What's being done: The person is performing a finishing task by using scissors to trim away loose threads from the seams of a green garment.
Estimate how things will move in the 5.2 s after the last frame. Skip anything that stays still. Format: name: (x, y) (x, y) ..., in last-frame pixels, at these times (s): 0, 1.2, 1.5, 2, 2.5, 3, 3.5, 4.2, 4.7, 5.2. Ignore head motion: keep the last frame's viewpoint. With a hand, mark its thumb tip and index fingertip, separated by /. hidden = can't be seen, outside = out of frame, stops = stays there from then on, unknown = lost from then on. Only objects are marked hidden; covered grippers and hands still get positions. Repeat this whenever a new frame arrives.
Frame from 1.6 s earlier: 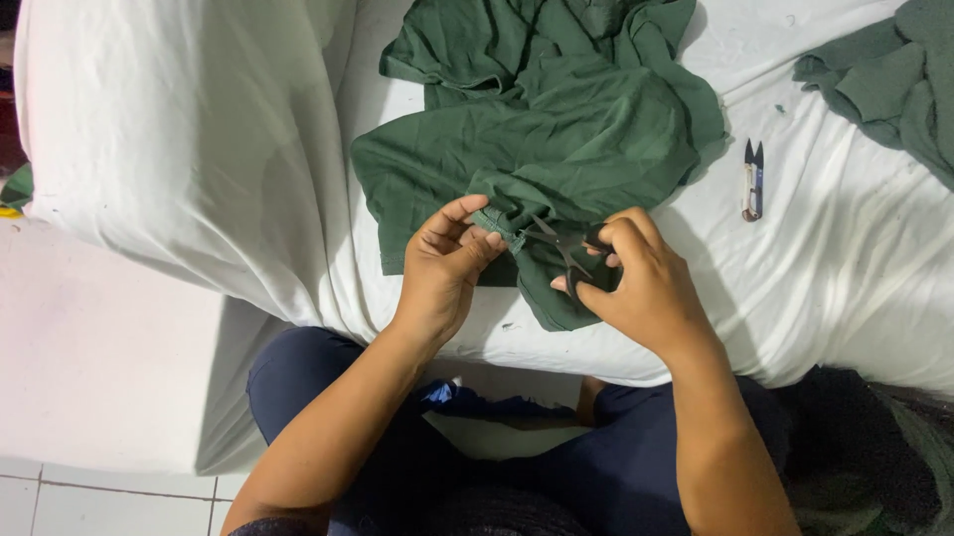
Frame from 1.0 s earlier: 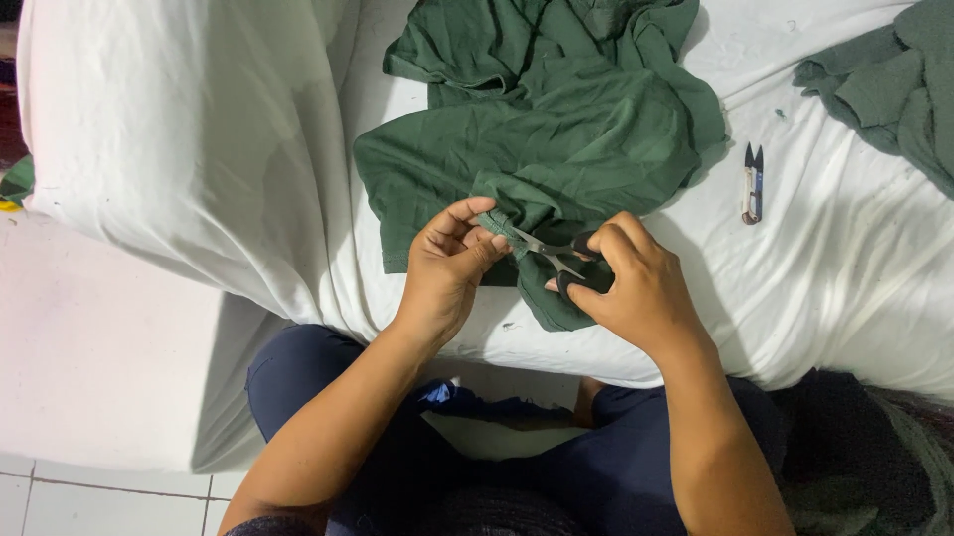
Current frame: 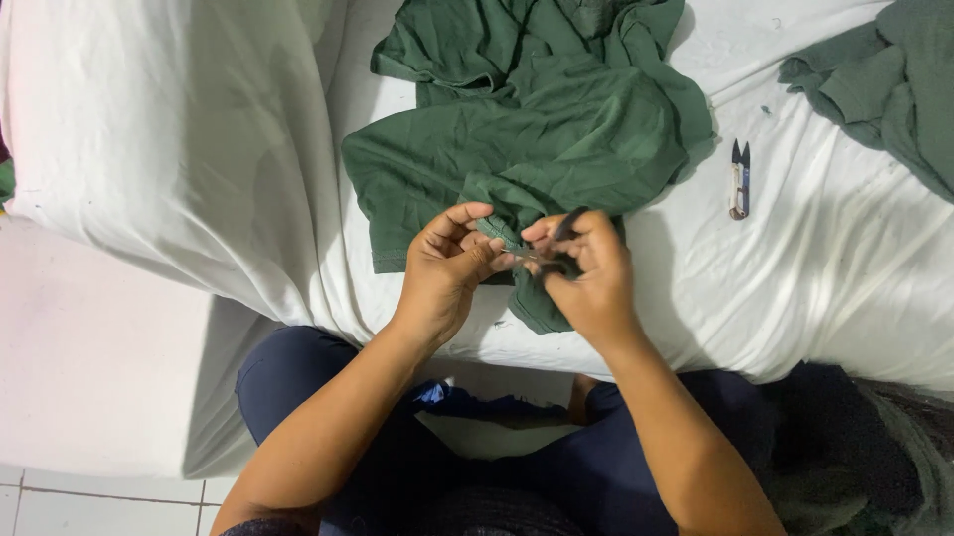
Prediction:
black-handled scissors: (546, 256) (569, 255) (561, 259) (557, 262) (589, 235) (542, 247) (576, 244) (578, 238) (550, 259) (581, 242)
left hand: (497, 242)/(489, 213) (513, 250)/(508, 236) (512, 249)/(506, 235) (513, 248)/(507, 236) (506, 245)/(501, 231) (506, 237)/(514, 236) (512, 244)/(515, 243) (519, 246)/(523, 250) (491, 230)/(495, 221) (514, 251)/(518, 244)
right hand: (523, 258)/(554, 235) (560, 288)/(590, 274) (552, 290)/(589, 284) (553, 295)/(585, 287) (560, 269)/(591, 258) (507, 268)/(545, 246) (529, 248)/(562, 237) (542, 241)/(574, 230) (522, 273)/(562, 246) (550, 246)/(588, 230)

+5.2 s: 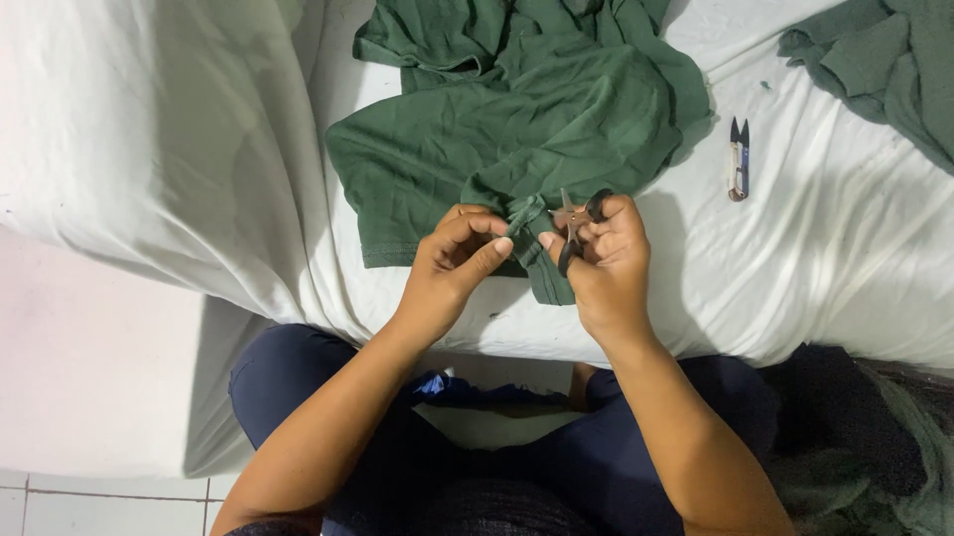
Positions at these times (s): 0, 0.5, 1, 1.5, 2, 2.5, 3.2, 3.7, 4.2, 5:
black-handled scissors: (574, 228) (546, 252) (533, 250) (549, 239) (530, 254) (554, 239) (550, 246) (545, 249) (562, 251) (585, 243)
left hand: (504, 239)/(509, 232) (481, 224)/(489, 229) (476, 225)/(485, 229) (475, 223)/(482, 225) (481, 226)/(486, 224) (478, 225)/(480, 222) (483, 228)/(482, 203) (488, 234)/(482, 204) (511, 249)/(504, 232) (534, 268)/(538, 226)
right hand: (542, 233)/(581, 214) (529, 274)/(570, 260) (545, 273)/(562, 261) (532, 263)/(567, 260) (530, 272)/(559, 266) (531, 263)/(569, 256) (530, 269)/(578, 246) (545, 268)/(570, 257) (518, 273)/(567, 238) (544, 255)/(592, 225)

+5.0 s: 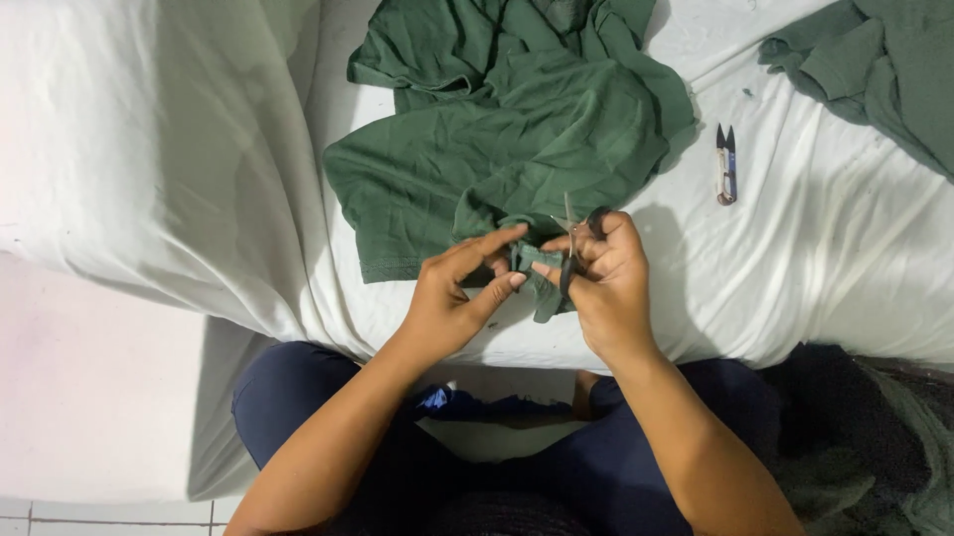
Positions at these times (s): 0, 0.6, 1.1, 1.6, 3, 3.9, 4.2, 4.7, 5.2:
black-handled scissors: (574, 250) (560, 254) (550, 272) (552, 255) (551, 271) (555, 273) (562, 266) (573, 254) (544, 274)
left hand: (523, 276)/(525, 235) (500, 258)/(494, 232) (490, 255)/(485, 226) (515, 270)/(509, 241) (492, 255)/(492, 252) (485, 253)/(490, 252) (487, 253)/(490, 248) (495, 252)/(491, 228) (490, 248)/(484, 226)
right hand: (534, 263)/(579, 232) (525, 283)/(560, 245) (548, 283)/(577, 269) (524, 267)/(557, 255) (556, 283)/(585, 274) (577, 274)/(598, 280) (582, 271)/(602, 275) (542, 283)/(584, 266) (544, 301)/(580, 276)

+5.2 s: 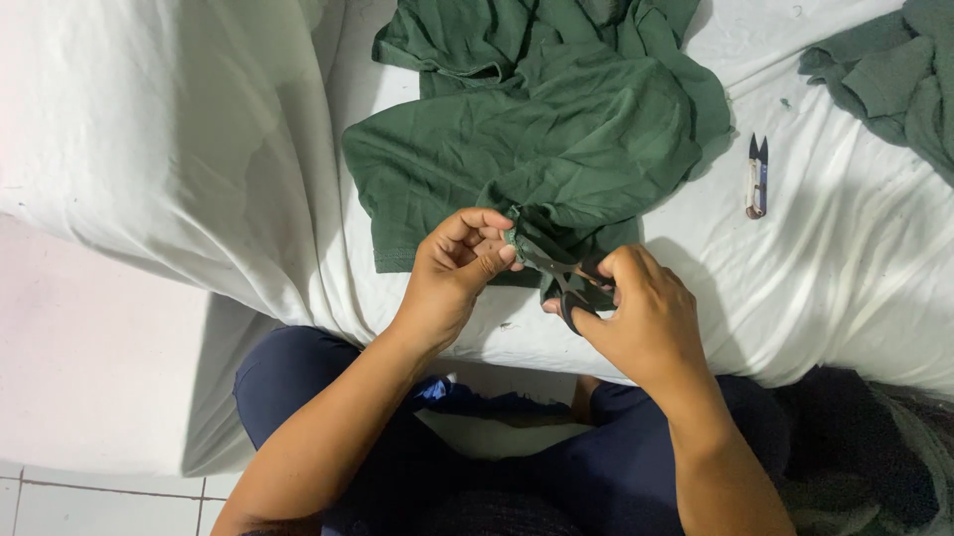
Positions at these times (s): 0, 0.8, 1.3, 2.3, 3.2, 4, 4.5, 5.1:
black-handled scissors: (565, 277) (590, 267) (615, 257) (585, 275) (592, 274) (679, 244) (706, 233) (685, 228)
left hand: (513, 246)/(508, 223) (523, 256)/(522, 250) (520, 251)/(528, 250) (515, 255)/(521, 265) (515, 253)/(522, 265) (554, 297)/(552, 227) (496, 232)/(503, 255) (490, 220)/(492, 251)
right hand: (562, 304)/(603, 282) (549, 271)/(590, 253) (564, 265)/(594, 248) (591, 274)/(628, 271) (606, 273)/(634, 273) (610, 253)/(649, 245) (634, 246)/(666, 240) (618, 246)/(647, 237)

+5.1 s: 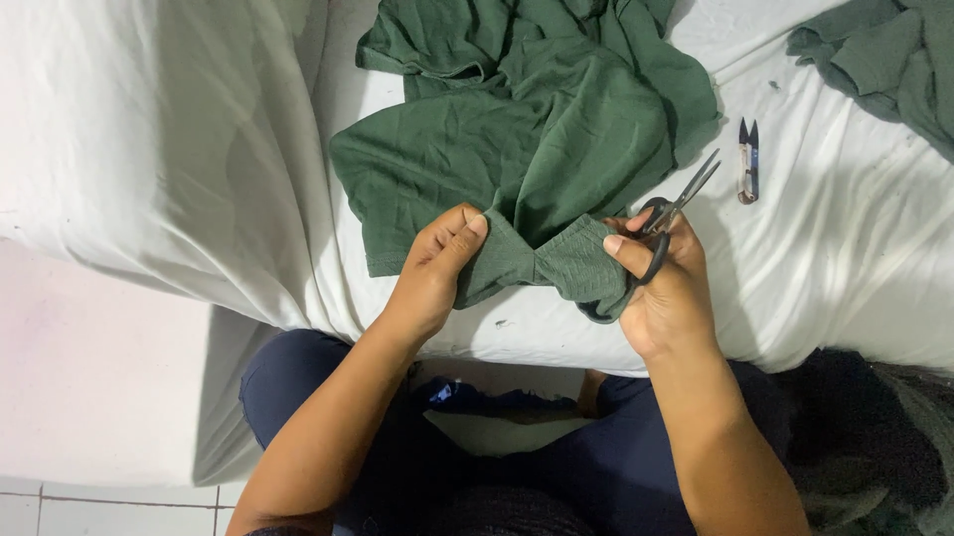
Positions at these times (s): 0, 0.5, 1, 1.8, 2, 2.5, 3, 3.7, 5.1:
dark green garment: (528, 124) (529, 122) (531, 126) (534, 124) (537, 124) (559, 130) (532, 137) (521, 141) (513, 140)
black-handled scissors: (668, 217) (686, 217) (580, 278) (682, 239) (733, 246) (929, 224) (647, 285) (627, 297) (584, 289)
left hand: (475, 220)/(479, 250) (504, 245)/(506, 231) (542, 275)/(542, 270) (508, 254)/(504, 248) (441, 217)/(453, 228) (318, 173)/(311, 182) (435, 235)/(430, 233) (519, 262)/(520, 256) (514, 269)/(500, 244)
right hand: (602, 239)/(632, 229) (625, 230)/(655, 224) (538, 293)/(574, 270) (618, 232)/(657, 235) (660, 222)/(708, 230) (865, 181)/(904, 193) (605, 276)/(644, 274) (575, 292)/(606, 287) (600, 290)/(622, 288)

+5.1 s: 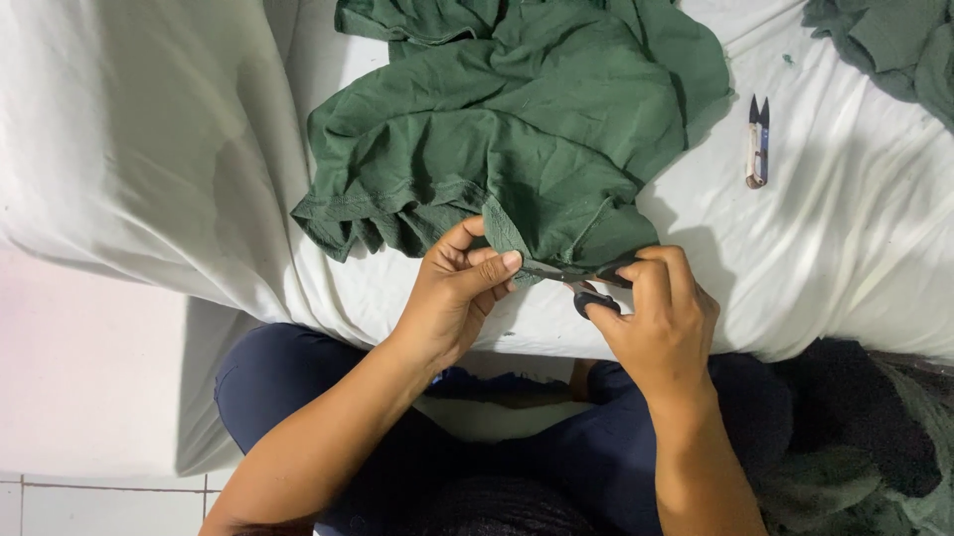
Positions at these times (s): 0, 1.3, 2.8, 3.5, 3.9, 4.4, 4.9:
black-handled scissors: (587, 280) (627, 272) (579, 248) (573, 254) (600, 236) (631, 231) (693, 211)
left hand: (513, 259)/(499, 231) (498, 244)/(492, 223) (518, 244)/(522, 229) (516, 242)/(520, 230) (562, 286)/(560, 238) (516, 245)/(534, 204) (540, 200)/(536, 181)
right hand: (604, 280)/(629, 280) (581, 296)/(609, 223) (566, 283)/(608, 253) (578, 282)/(613, 274) (556, 260)/(584, 250) (575, 260)/(599, 248) (631, 216)/(664, 223)

